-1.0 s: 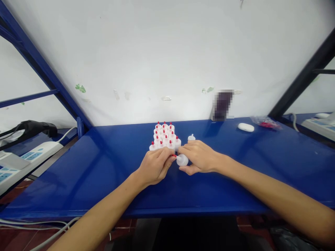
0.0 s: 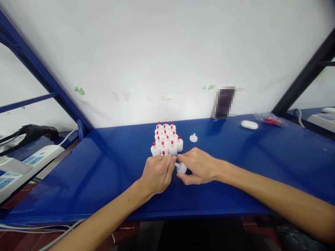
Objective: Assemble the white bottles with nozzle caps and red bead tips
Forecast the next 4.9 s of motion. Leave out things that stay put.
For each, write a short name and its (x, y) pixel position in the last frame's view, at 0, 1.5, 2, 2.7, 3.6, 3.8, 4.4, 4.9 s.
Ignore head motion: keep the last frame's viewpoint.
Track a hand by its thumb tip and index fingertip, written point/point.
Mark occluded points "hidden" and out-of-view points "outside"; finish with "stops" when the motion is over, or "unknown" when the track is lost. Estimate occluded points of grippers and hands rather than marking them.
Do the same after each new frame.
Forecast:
white nozzle cap: (182, 168) (181, 171) (184, 177) (184, 168) (192, 166) (194, 163) (197, 164) (190, 167)
red bead tip: hidden hidden (176, 167) (180, 162) (182, 165) (180, 162) (182, 164) (185, 167)
left hand: (173, 160)/(170, 171) (175, 163)/(172, 173) (179, 172)/(174, 182) (174, 177)/(181, 175) (181, 168)/(180, 169) (180, 166)/(177, 172) (182, 167)/(184, 164) (186, 170)/(184, 169)
right hand: (178, 175)/(182, 169) (180, 179)/(181, 176) (181, 182)/(186, 177) (179, 175)/(181, 172) (187, 171)/(191, 167) (187, 165)/(192, 164) (192, 171)/(192, 166) (189, 165)/(198, 170)

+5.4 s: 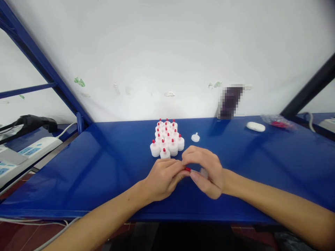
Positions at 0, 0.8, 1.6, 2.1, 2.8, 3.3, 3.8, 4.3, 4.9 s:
white nozzle cap: (203, 173) (208, 153) (199, 146) (174, 151) (175, 156) (175, 159) stops
red bead tip: (187, 169) (199, 146) hidden hidden (180, 155) (175, 153) stops
red bead tip: (197, 149) (197, 149) (197, 149) (197, 149) (197, 149) (197, 149) (197, 149) (200, 135) (197, 132)
left hand: (188, 173)/(186, 177) (194, 180)/(199, 183) (197, 194)/(195, 201) (196, 194)/(181, 201) (194, 191)/(179, 199) (193, 189)/(178, 196) (192, 200)/(188, 195) (193, 200)/(186, 199) (193, 199)/(185, 198)
right hand: (192, 175)/(185, 172) (197, 149)/(199, 147) (196, 143)/(196, 141) (181, 157)/(175, 157) (180, 159)/(178, 159) (198, 128)/(199, 132) (196, 140)/(200, 137) (201, 138)/(208, 140) (197, 133)/(202, 136)

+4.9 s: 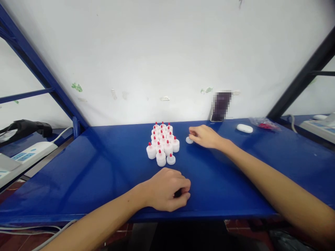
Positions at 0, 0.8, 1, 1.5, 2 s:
white nozzle cap: (189, 139) (189, 139) (188, 139) (168, 158) (166, 161)
red bead tip: (191, 134) (182, 141) (178, 144) (169, 152) (166, 155)
left hand: (187, 197)/(180, 197) (187, 197)/(180, 197) (187, 197)/(180, 196) (187, 197)/(179, 197) (141, 143)/(140, 155)
right hand: (191, 135)/(196, 138) (189, 136)/(192, 138) (190, 137)/(194, 141) (168, 154)/(178, 160) (187, 140)/(194, 147)

